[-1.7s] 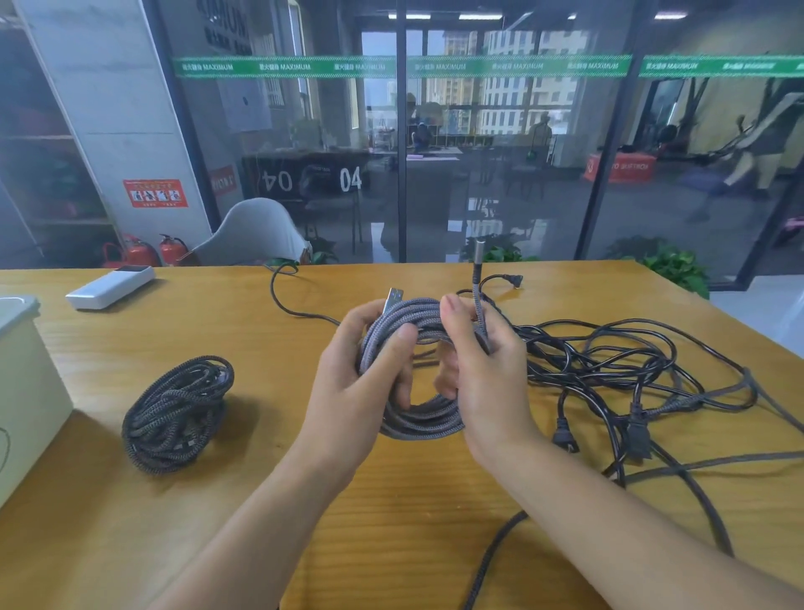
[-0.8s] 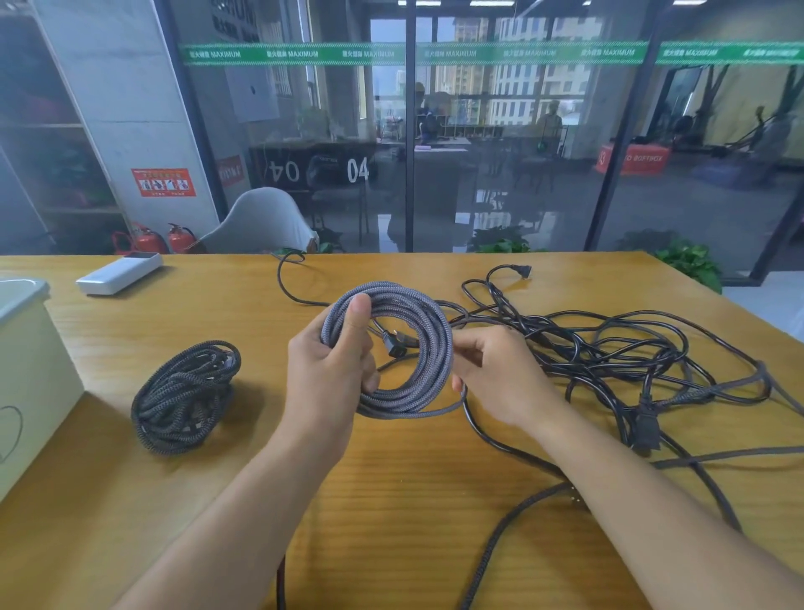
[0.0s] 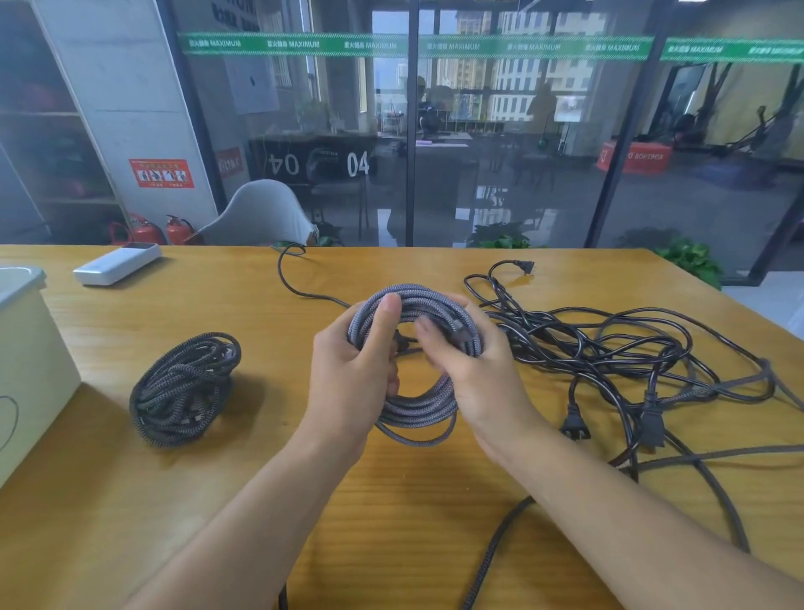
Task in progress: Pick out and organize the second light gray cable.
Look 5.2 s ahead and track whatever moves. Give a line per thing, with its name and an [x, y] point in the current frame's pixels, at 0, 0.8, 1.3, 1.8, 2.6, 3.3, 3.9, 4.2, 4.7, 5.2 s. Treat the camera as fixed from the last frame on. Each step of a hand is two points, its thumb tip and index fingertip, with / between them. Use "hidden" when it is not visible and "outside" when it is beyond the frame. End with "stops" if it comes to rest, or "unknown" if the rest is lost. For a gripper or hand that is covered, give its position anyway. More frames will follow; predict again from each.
light gray braided cable coil: [415, 358] [355, 350] [344, 335] [394, 337] [397, 345] [419, 342] [415, 337] [409, 345] [411, 392] [413, 385]
left hand: [393, 297]/[411, 331] [334, 294]/[339, 329] [314, 282]/[325, 316] [360, 281]/[379, 308] [359, 288]/[373, 332] [396, 300]/[405, 322] [391, 303]/[396, 336] [395, 310]/[396, 337] [431, 361]/[406, 319] [410, 327]/[415, 320]
right hand: [416, 322]/[417, 306] [429, 371]/[471, 401] [466, 339]/[506, 372] [439, 334]/[430, 335] [405, 382]/[403, 291] [438, 307]/[463, 278] [471, 288]/[465, 285] [455, 297]/[465, 276] [425, 333]/[428, 322] [424, 334]/[443, 320]

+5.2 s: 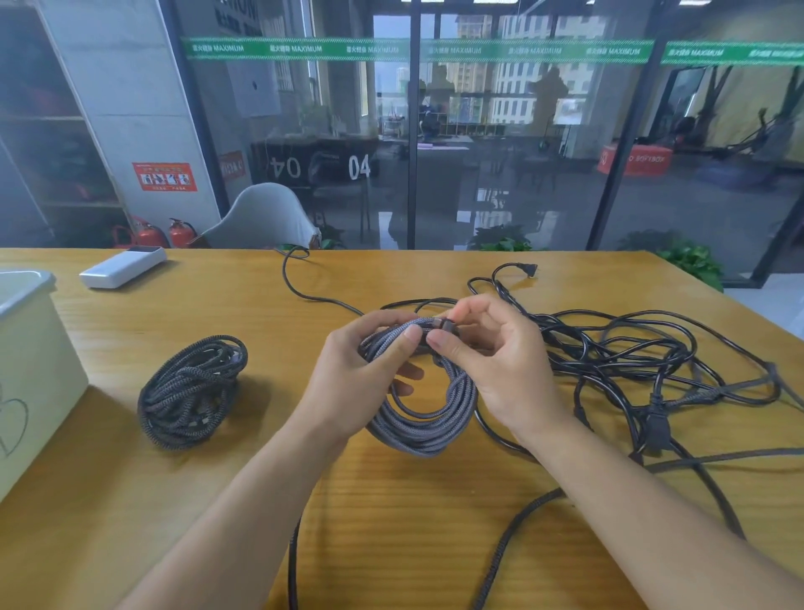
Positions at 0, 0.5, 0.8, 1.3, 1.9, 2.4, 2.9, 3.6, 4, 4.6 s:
light gray braided cable coil: [420, 387] [430, 392] [423, 387] [442, 358] [437, 364] [429, 375] [414, 376] [423, 368] [421, 369] [432, 354]
left hand: [417, 330]/[421, 323] [438, 360]/[433, 327] [419, 345]/[424, 323] [391, 322]/[425, 325] [433, 355]/[426, 364] [420, 346]/[403, 325] [403, 344]/[393, 329] [413, 336]/[407, 325] [409, 333]/[401, 324] [415, 332]/[411, 304]
right hand: [430, 337]/[449, 323] [433, 335]/[441, 324] [429, 348]/[436, 320] [462, 311]/[452, 305] [456, 314]/[447, 306] [438, 328]/[434, 316] [424, 357]/[429, 316] [431, 342]/[445, 299] [439, 336]/[458, 325] [491, 296]/[484, 303]

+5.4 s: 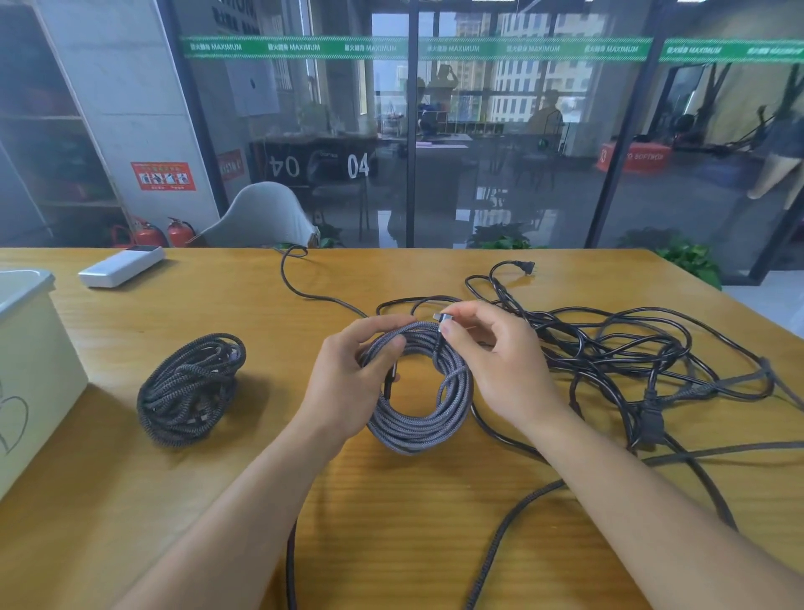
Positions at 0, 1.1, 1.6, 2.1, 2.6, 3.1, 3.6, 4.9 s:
light gray braided cable coil: [418, 387] [421, 400] [417, 420] [416, 427] [416, 421] [429, 405] [421, 415] [363, 353]
left hand: [402, 337]/[415, 320] [405, 329]/[422, 335] [424, 387]/[419, 366] [409, 364]/[416, 370] [419, 360]/[405, 363] [403, 348]/[408, 331] [407, 380]/[406, 346] [306, 363]/[293, 314]
right hand: [446, 320]/[438, 320] [432, 342]/[428, 338] [423, 370]/[421, 363] [429, 379]/[426, 373] [432, 369]/[433, 370] [441, 364]/[431, 335] [430, 400]/[427, 349] [367, 375]/[388, 321]

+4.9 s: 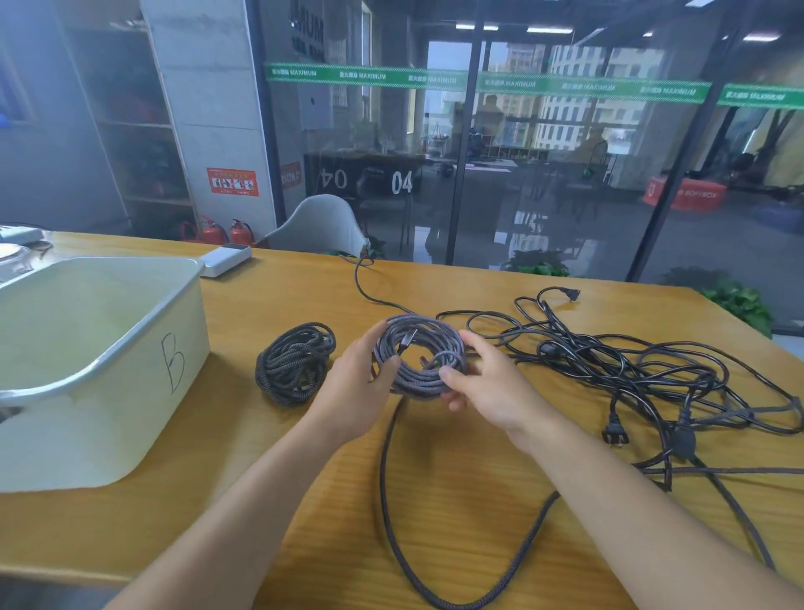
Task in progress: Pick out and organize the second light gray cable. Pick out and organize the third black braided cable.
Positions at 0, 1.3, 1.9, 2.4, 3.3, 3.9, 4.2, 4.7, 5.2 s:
light gray braided cable coil: [420, 356] [325, 355] [308, 352] stops
dark braided cable bundle: [295, 363] [242, 342] [249, 345] stops
glossy black power cord: [455, 314] [455, 314] [455, 314] [455, 314] [428, 331] [444, 335] [446, 327] [441, 353] [493, 334]
left hand: [395, 353]/[385, 314] [301, 351]/[282, 318] [380, 336]/[361, 306] [469, 367]/[471, 332] [437, 323]/[443, 325] [422, 289]/[441, 319] [431, 297]/[475, 319] [412, 267]/[447, 284] [470, 317]/[481, 348]
right hand: [441, 368]/[457, 328] [330, 364]/[359, 323] [405, 356]/[422, 314] [514, 379]/[514, 352] [527, 372]/[539, 335] [468, 392]/[464, 387] [456, 367]/[476, 388] [524, 344]/[520, 362] [529, 336]/[514, 341]

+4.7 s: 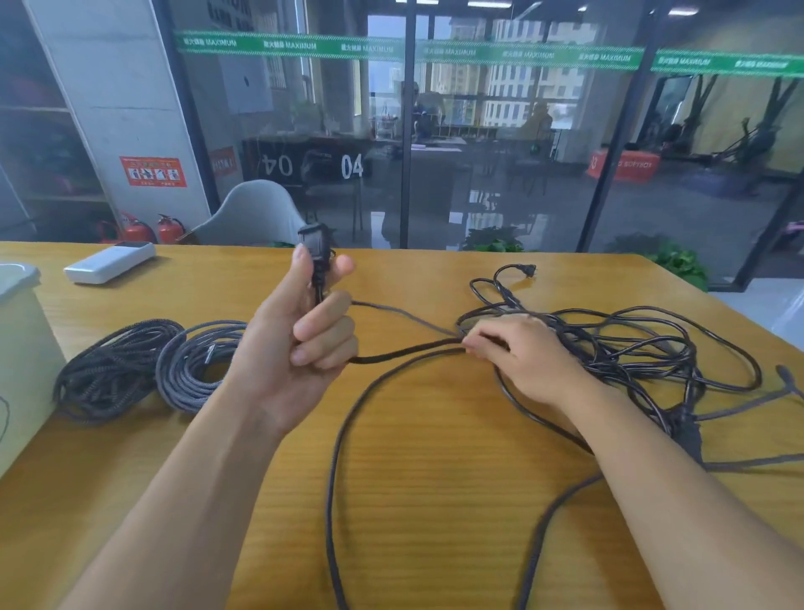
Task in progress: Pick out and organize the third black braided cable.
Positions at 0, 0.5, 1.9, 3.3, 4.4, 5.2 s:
glossy black power cord: [358, 358] [433, 327] [407, 549] stops
long black braided cable: [400, 312] [400, 312] [401, 399] [475, 396] [411, 374] [480, 383]
left hand: [307, 250]/[352, 270] [395, 309]/[414, 345] [360, 325]/[336, 323] [382, 315]/[400, 344] [333, 295]/[364, 304] [391, 290]/[450, 340]
right hand: [465, 334]/[465, 354] [472, 323]/[455, 331] [451, 437]/[480, 448] [447, 312]/[416, 355] [416, 376]/[393, 404] [465, 288]/[460, 343]

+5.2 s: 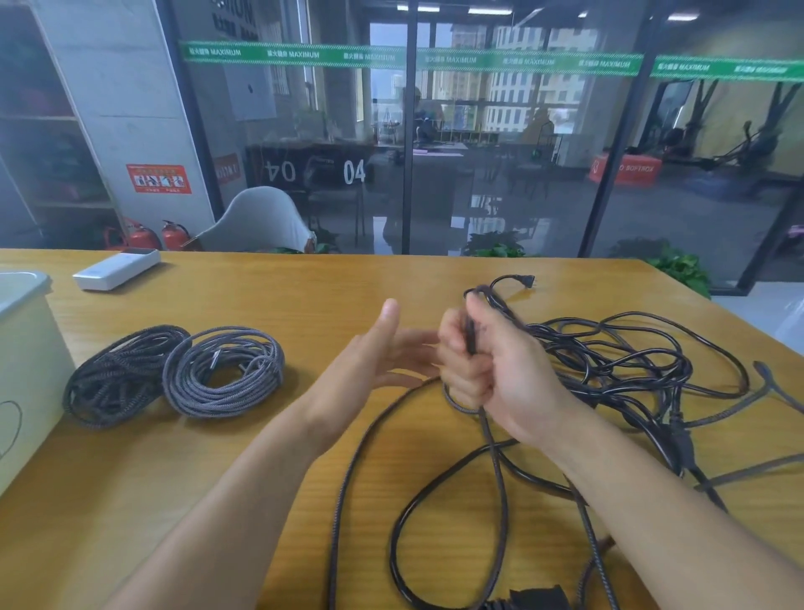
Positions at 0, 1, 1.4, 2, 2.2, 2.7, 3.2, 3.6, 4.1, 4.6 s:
long black braided cable: [477, 390] [373, 387] [388, 400] [495, 375] [450, 356] [411, 333] [378, 398] [391, 369] [444, 328] [423, 325]
left hand: [392, 297]/[450, 346] [347, 294]/[405, 298] [342, 280]/[370, 288] [424, 334]/[464, 364] [418, 325]/[450, 383] [369, 301]/[421, 308] [332, 273]/[327, 305] [304, 256]/[279, 304] [415, 319]/[388, 368] [417, 319]/[407, 370]
right hand: [464, 295]/[459, 350] [388, 381]/[386, 415] [406, 400]/[425, 441] [479, 313]/[458, 342] [446, 327]/[432, 360] [418, 333]/[417, 369] [377, 395]/[386, 455] [453, 377]/[468, 401] [472, 304]/[502, 339] [438, 323]/[418, 323]

